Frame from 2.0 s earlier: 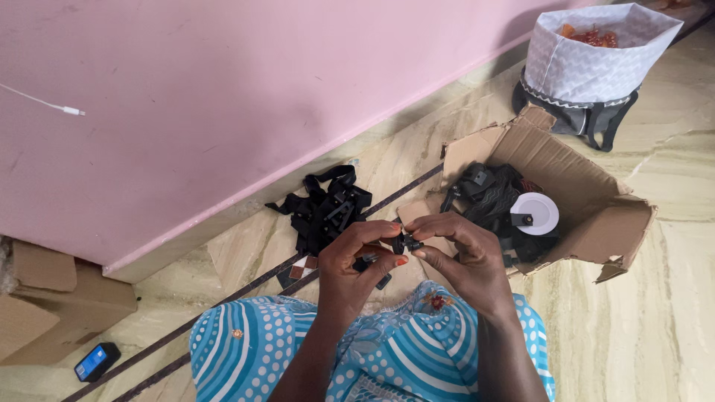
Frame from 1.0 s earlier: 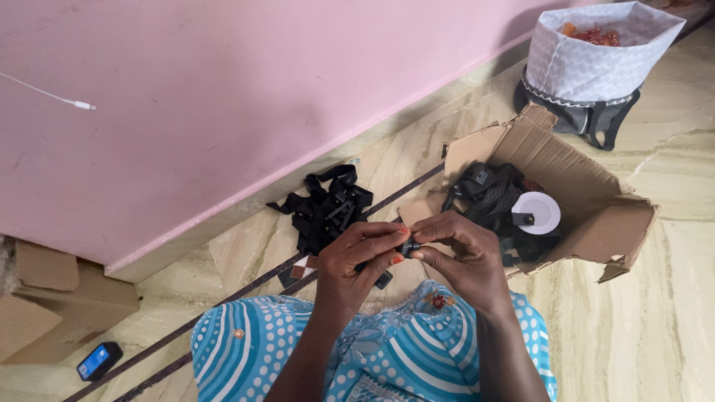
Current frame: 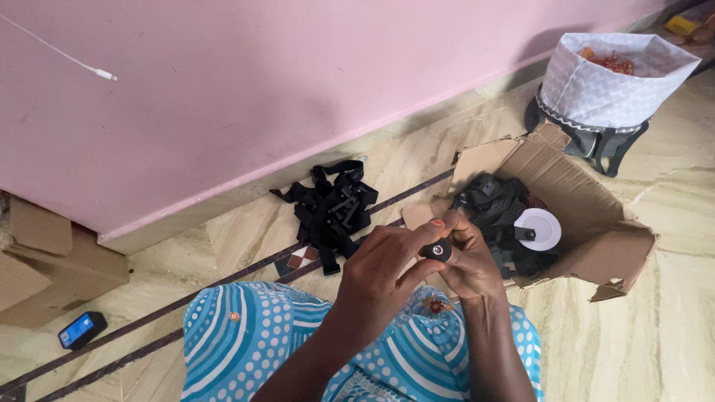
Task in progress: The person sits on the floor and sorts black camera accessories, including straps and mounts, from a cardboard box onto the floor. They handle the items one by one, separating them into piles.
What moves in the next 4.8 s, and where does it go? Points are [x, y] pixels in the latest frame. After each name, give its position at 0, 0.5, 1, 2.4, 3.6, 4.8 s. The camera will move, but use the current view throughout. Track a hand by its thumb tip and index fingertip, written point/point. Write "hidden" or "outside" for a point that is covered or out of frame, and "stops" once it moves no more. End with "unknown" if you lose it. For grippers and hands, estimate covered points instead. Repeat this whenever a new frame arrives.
small black mount adapter: [437, 249] [421, 239] [417, 247] [418, 248] [415, 235] [422, 243]
left hand: [446, 270]/[439, 224] [414, 252]/[415, 215] [407, 250]/[411, 222] [409, 252]/[412, 224] [407, 244]/[410, 220] [408, 253]/[409, 225]
right hand: [440, 248]/[442, 237] [426, 254]/[436, 237] [426, 251]/[429, 229] [430, 251]/[429, 235] [426, 247]/[423, 237] [437, 250]/[439, 231]

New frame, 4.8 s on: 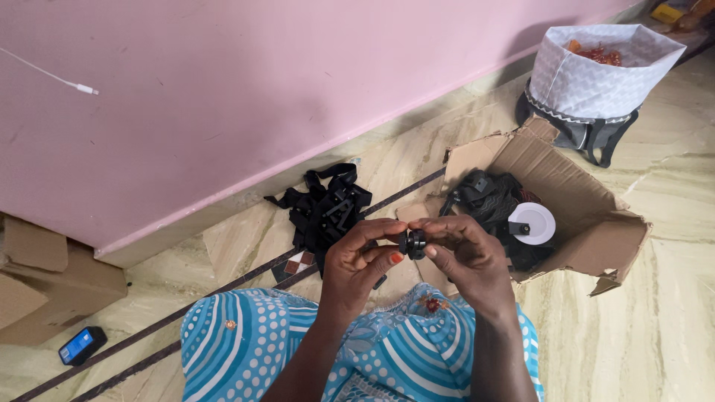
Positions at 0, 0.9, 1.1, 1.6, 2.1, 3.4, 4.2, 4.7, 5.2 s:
right hand: [428, 250]/[429, 231] [420, 258]/[424, 241] [423, 260]/[423, 247] [418, 260]/[421, 242] [429, 250]/[425, 232] [418, 254]/[425, 238] [422, 253]/[419, 252] [427, 247]/[434, 243] [423, 248]/[421, 237]

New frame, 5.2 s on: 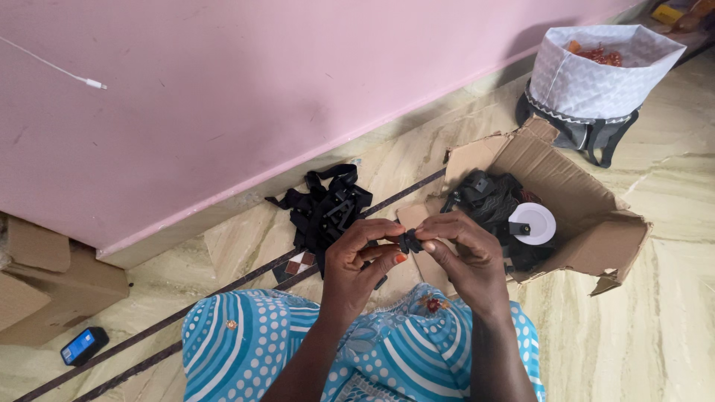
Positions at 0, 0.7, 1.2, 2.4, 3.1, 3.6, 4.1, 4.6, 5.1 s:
black plastic buckle mount: hidden hidden hidden [368, 255] [368, 255] [375, 255] [381, 256] [359, 243] [443, 216]
left hand: [402, 253]/[400, 229] [405, 251]/[404, 228] [364, 242]/[361, 236] [339, 261]/[340, 261] [341, 259]/[343, 260] [343, 259]/[344, 261] [341, 258]/[342, 261] [348, 255]/[351, 251] [343, 253]/[348, 251]
right hand: [423, 246]/[420, 235] [426, 242]/[424, 231] [374, 254]/[367, 231] [397, 253]/[396, 246] [387, 260]/[387, 243] [385, 265]/[376, 240] [384, 258]/[385, 244] [365, 244]/[363, 229] [452, 212]/[454, 201]

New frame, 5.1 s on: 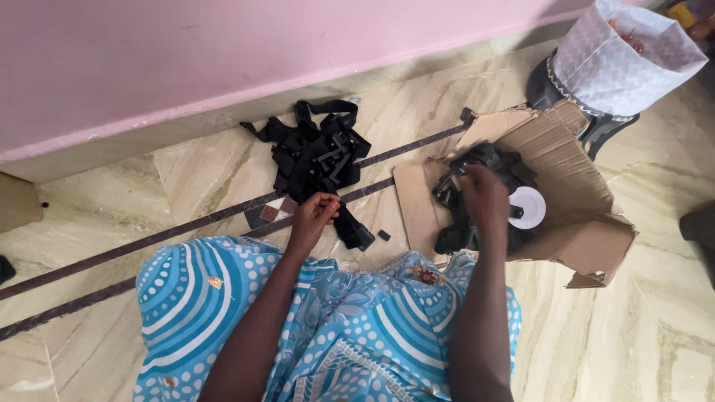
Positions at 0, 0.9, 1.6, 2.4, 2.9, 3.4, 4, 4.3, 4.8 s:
black strap with wavy grip pattern: hidden hidden hidden [375, 190] [422, 180] [452, 179] [354, 212] [404, 190] hidden
left hand: [335, 203]/[338, 201] [290, 186]/[291, 184] [317, 197]/[315, 194] [343, 211]/[341, 212] [355, 216]/[351, 198] [357, 214]/[355, 208] [350, 204]/[354, 207] [345, 202]/[349, 194] [334, 199]/[335, 197]
right hand: [465, 177]/[468, 165] [416, 207]/[421, 198] [382, 193]/[384, 183] [383, 205]/[373, 153] [457, 171]/[461, 139] [509, 173]/[516, 137] [346, 227]/[345, 201] [404, 197]/[399, 181] [437, 185]/[446, 165]

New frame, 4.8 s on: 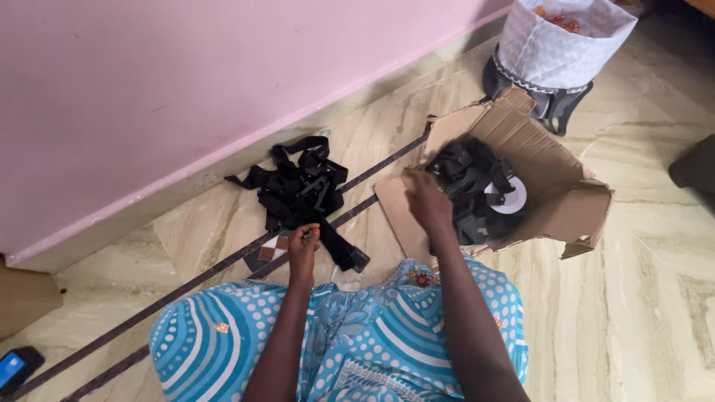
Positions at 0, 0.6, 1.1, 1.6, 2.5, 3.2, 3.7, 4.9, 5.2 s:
short folded black strap: [351, 258] [341, 248] [351, 215] [370, 206] hidden hidden hidden hidden hidden
black strap with slider buckle: [337, 248] [337, 248] [337, 248] [337, 248] [337, 248] [332, 247] [325, 228] [346, 233] [364, 225]
left hand: [317, 228]/[319, 226] [305, 231]/[307, 229] [323, 233]/[312, 219] [320, 230]/[323, 217] [308, 228]/[311, 225] [305, 229]/[308, 225] [303, 228]/[307, 226] [341, 238]/[338, 217] [347, 251]/[338, 213]
right hand: [407, 194]/[411, 174] [344, 244]/[334, 238] [355, 205]/[338, 191] [372, 206]/[361, 202] [362, 227]/[367, 218] [344, 265]/[333, 252] [342, 231]/[339, 228] [358, 229]/[332, 218] [369, 210]/[348, 197]

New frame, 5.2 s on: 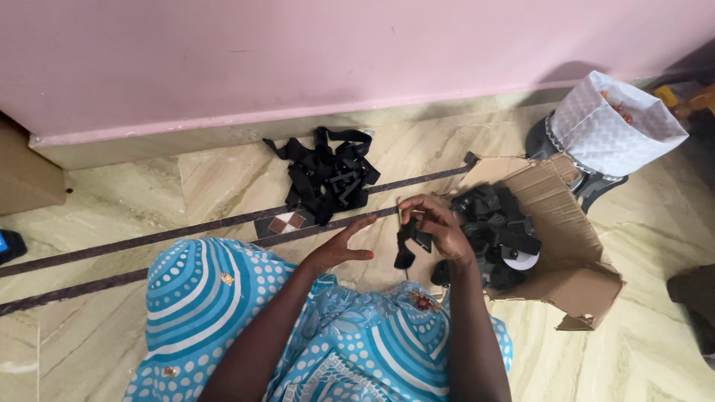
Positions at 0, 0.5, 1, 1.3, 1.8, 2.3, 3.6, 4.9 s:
black strap with slider buckle: [410, 240] [396, 229] [386, 221] [359, 255] hidden hidden hidden hidden
left hand: [373, 257]/[375, 219] [370, 244]/[373, 238] [349, 226]/[347, 217] [355, 229]/[358, 229] [335, 215]/[341, 217] [320, 211]/[324, 210] [333, 215]/[338, 215] [329, 211]/[334, 209]
right hand: [415, 228]/[402, 209] [450, 222]/[438, 199] [442, 216]/[432, 201] [363, 245]/[365, 238] [477, 217]/[487, 203] [394, 217]/[394, 209] [412, 153]/[429, 139] [563, 167]/[562, 155]

